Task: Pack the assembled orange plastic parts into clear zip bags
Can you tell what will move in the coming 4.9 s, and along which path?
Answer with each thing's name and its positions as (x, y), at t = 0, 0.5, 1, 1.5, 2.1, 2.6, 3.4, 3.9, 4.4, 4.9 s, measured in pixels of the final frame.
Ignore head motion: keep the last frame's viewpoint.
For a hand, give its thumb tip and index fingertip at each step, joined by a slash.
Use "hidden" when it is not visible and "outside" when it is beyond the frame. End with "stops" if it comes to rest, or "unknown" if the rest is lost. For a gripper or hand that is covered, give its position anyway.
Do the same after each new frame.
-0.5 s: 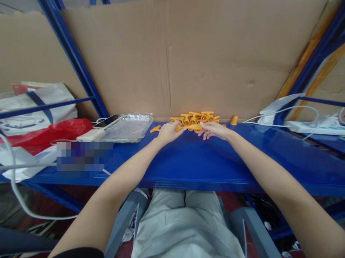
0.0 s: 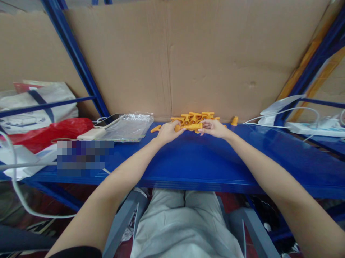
orange plastic corkscrew: (191, 127) (191, 127) (196, 119) (199, 115) hidden hidden hidden hidden hidden hidden
orange T-handle with metal screw: (156, 130) (156, 130) (156, 130) hidden hidden (159, 129) (157, 129) (159, 130) (164, 132) (171, 128)
orange plastic corkscrew sleeve: (234, 121) (234, 121) (234, 121) (234, 121) (234, 121) (236, 124) (239, 128) (240, 132) (237, 128) (226, 119)
left hand: (184, 129)/(179, 126) (184, 129)/(180, 125) (180, 124)/(178, 115) (165, 125)/(166, 126) (162, 131)/(164, 127) (160, 134)/(165, 131) (160, 134)/(164, 131) (161, 135)/(166, 131) (158, 134)/(162, 131) (172, 130)/(172, 127)
right hand: (196, 132)/(198, 127) (197, 125)/(198, 131) (200, 117)/(203, 117) (191, 116)/(189, 113) (219, 109)/(220, 103) unknown

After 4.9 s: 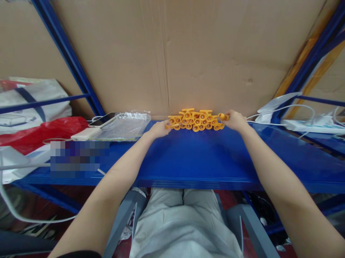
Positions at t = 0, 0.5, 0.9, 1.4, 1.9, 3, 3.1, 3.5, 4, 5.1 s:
orange T-handle with metal screw: (169, 126) (176, 128) stops
orange plastic corkscrew sleeve: (224, 117) (203, 130) (203, 130) (200, 129) (203, 128) (194, 128) stops
left hand: (170, 128)/(170, 126) (176, 131)/(177, 128) (176, 131)/(177, 128) (176, 130)/(177, 127) (176, 131)/(177, 127) (179, 131)/(179, 127) (181, 130)/(179, 127) stops
right hand: (222, 121)/(223, 117) (204, 134)/(203, 129) (204, 133)/(205, 129) (202, 132)/(201, 126) (205, 133)/(206, 127) (194, 128)/(197, 129) (194, 123)/(200, 131) (197, 123)/(195, 131) (196, 125)/(196, 127) (194, 129)/(201, 130)

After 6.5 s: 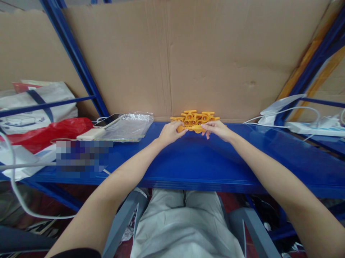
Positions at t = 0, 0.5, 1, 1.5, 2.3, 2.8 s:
orange T-handle with metal screw: (181, 128) (180, 128) (182, 128) (181, 127) (186, 107) (186, 110)
orange plastic corkscrew sleeve: (198, 128) (197, 127) (197, 128) (195, 127) (200, 110) (190, 114)
left hand: (186, 130)/(183, 127) (185, 129)/(182, 127) (187, 129)/(184, 125) (185, 129)/(182, 126) (176, 127)/(176, 112) (173, 129)/(173, 118)
right hand: (198, 125)/(201, 131) (197, 128)/(200, 127) (197, 123)/(200, 131) (198, 124)/(199, 129) (197, 113)/(202, 108) (186, 113)/(187, 109)

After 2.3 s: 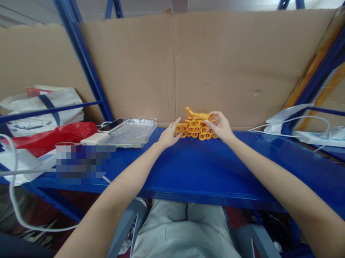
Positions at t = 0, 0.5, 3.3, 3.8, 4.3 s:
orange plastic corkscrew sleeve: (205, 117) (194, 120) hidden hidden hidden
pile of orange plastic corkscrews: (198, 130) (198, 130) (223, 130) stops
left hand: (180, 134)/(181, 118) (177, 135)/(177, 123) (156, 131)/(148, 123) (150, 138)/(147, 132) (142, 137)/(140, 133)
right hand: (202, 120)/(207, 115) (190, 119)/(191, 115) (246, 126)/(246, 121) (241, 124)/(241, 119) (240, 125)/(240, 121)

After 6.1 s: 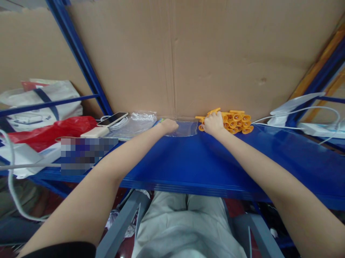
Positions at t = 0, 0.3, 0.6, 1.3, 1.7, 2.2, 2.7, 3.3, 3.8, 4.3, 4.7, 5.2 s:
clear zip bag: (177, 128) (174, 128) (174, 127) (179, 131) (179, 132) (175, 131) (175, 129) (180, 132) (184, 134) stops
orange plastic corkscrew: (203, 120) (204, 119) (204, 116) (195, 127) (184, 134) (176, 133) (177, 128) (176, 132) (174, 135) (175, 138) stops
left hand: (174, 129)/(174, 132) (195, 131)/(188, 129) (191, 133)/(186, 134) (192, 125)/(190, 129) (187, 123)/(187, 127) (156, 129)/(156, 123) unknown
right hand: (198, 125)/(201, 122) (201, 124)/(203, 122) (208, 120)/(209, 114) (196, 131)/(195, 125) (191, 137)/(190, 134) (184, 136)/(184, 135) (183, 133)/(182, 128) (182, 136)/(184, 134) (182, 140)/(181, 134) (190, 134)/(191, 136) (209, 119)/(212, 117) (211, 121)/(212, 118)

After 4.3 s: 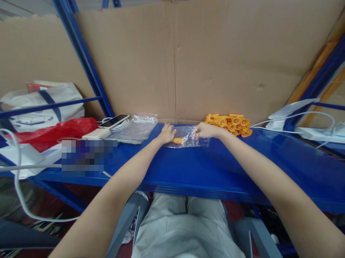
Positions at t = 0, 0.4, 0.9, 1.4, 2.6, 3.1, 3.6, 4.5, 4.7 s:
orange plastic corkscrew: hidden (214, 119) (212, 119) (216, 120) (210, 133) (198, 138) (193, 137) (186, 135) (183, 132)
left hand: (174, 130)/(173, 126) (175, 130)/(174, 128) (175, 131)/(175, 130) (174, 131)/(175, 130) (172, 130)/(171, 128) (173, 130)/(173, 128) (173, 131)/(173, 128) (179, 132)/(179, 129) (178, 130)/(178, 129)
right hand: (191, 137)/(191, 139) (210, 122)/(212, 121) (211, 124)/(212, 122) (216, 124)/(218, 120) (216, 132)/(212, 127) (200, 140)/(209, 141) unknown

